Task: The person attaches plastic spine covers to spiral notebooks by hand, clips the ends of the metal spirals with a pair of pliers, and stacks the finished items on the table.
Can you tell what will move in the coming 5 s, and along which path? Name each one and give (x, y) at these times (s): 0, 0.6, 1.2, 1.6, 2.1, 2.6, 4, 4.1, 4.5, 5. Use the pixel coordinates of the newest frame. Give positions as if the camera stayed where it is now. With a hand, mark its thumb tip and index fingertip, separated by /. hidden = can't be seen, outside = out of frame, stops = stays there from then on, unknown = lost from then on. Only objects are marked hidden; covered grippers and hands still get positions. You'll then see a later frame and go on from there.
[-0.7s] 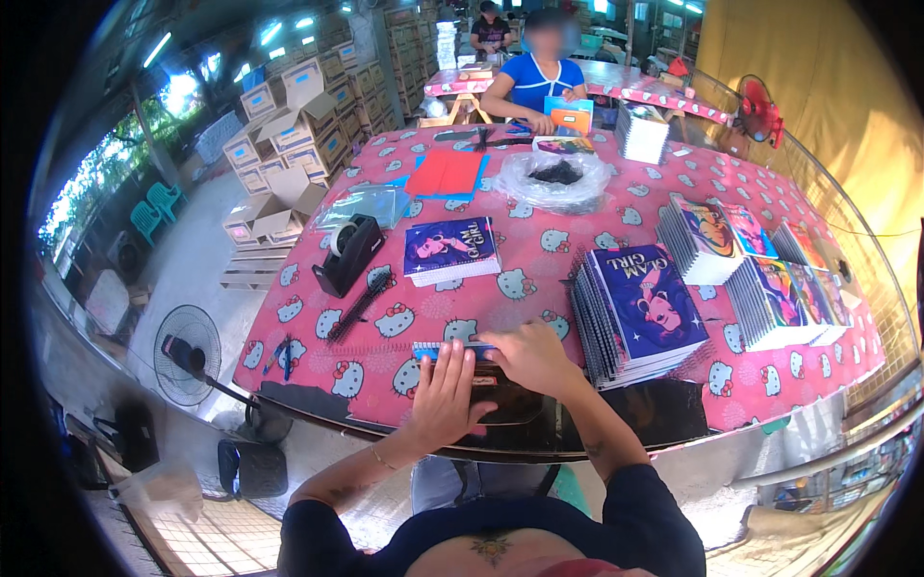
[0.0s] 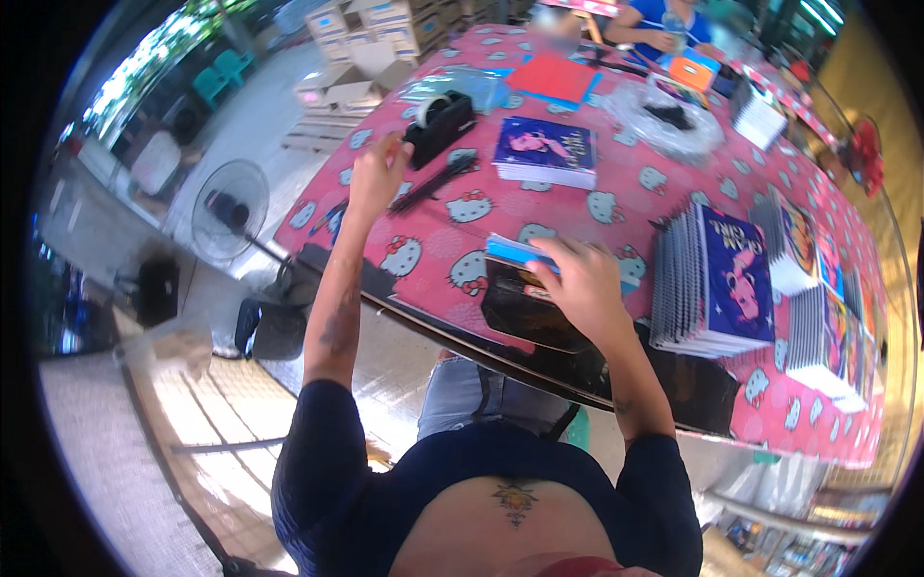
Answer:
blue-handled pliers: (331, 218) (413, 267) (515, 326) (514, 307) (416, 297) (405, 269) stops
thin metal spiral coil: (465, 231) (465, 231) (465, 231) (465, 231) (465, 231) (443, 235) (435, 257) (435, 258) (435, 256) (460, 234)
left hand: (406, 155)/(391, 136) (326, 217)/(322, 226) (506, 289)/(535, 305) (509, 274)/(538, 290) (440, 301)/(445, 288) (533, 267)/(532, 241) (521, 260)/(520, 245) (522, 260)/(522, 246) (527, 265)/(529, 230) (562, 300)/(538, 234)
right hand: (534, 263)/(539, 244) (531, 262)/(540, 247) (531, 267)/(535, 253) (540, 274)/(536, 252) (530, 267)/(532, 253) (553, 263)/(554, 250) (538, 262)/(544, 249) (537, 263)/(541, 250) (554, 267)/(555, 251) (564, 268)/(563, 256)

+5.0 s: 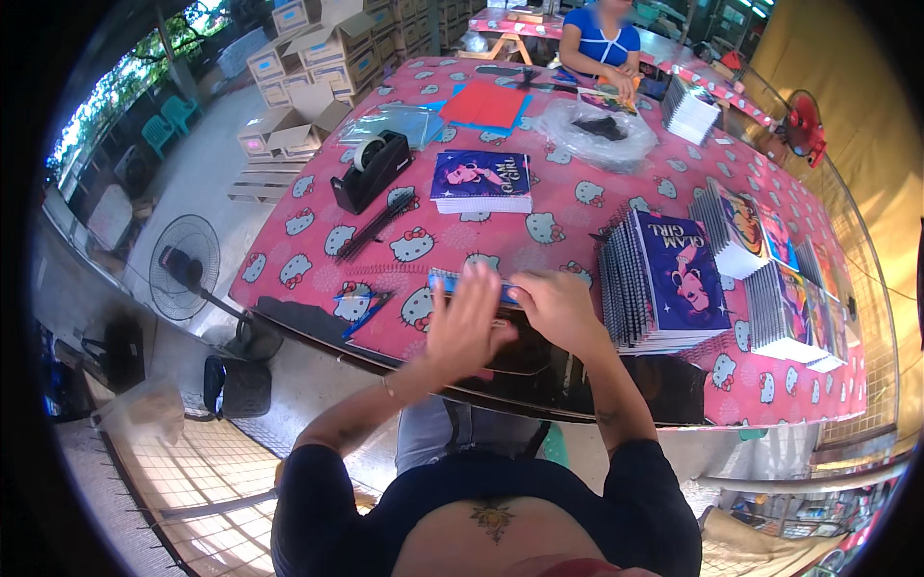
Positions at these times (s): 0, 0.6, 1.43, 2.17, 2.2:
left hand: (518, 322)/(488, 262) (490, 290)/(494, 270) (473, 291)/(475, 280) stops
right hand: (516, 292)/(514, 280) (510, 293)/(508, 281) (489, 291)/(495, 281) (495, 293)/(498, 282) (498, 294)/(501, 279)

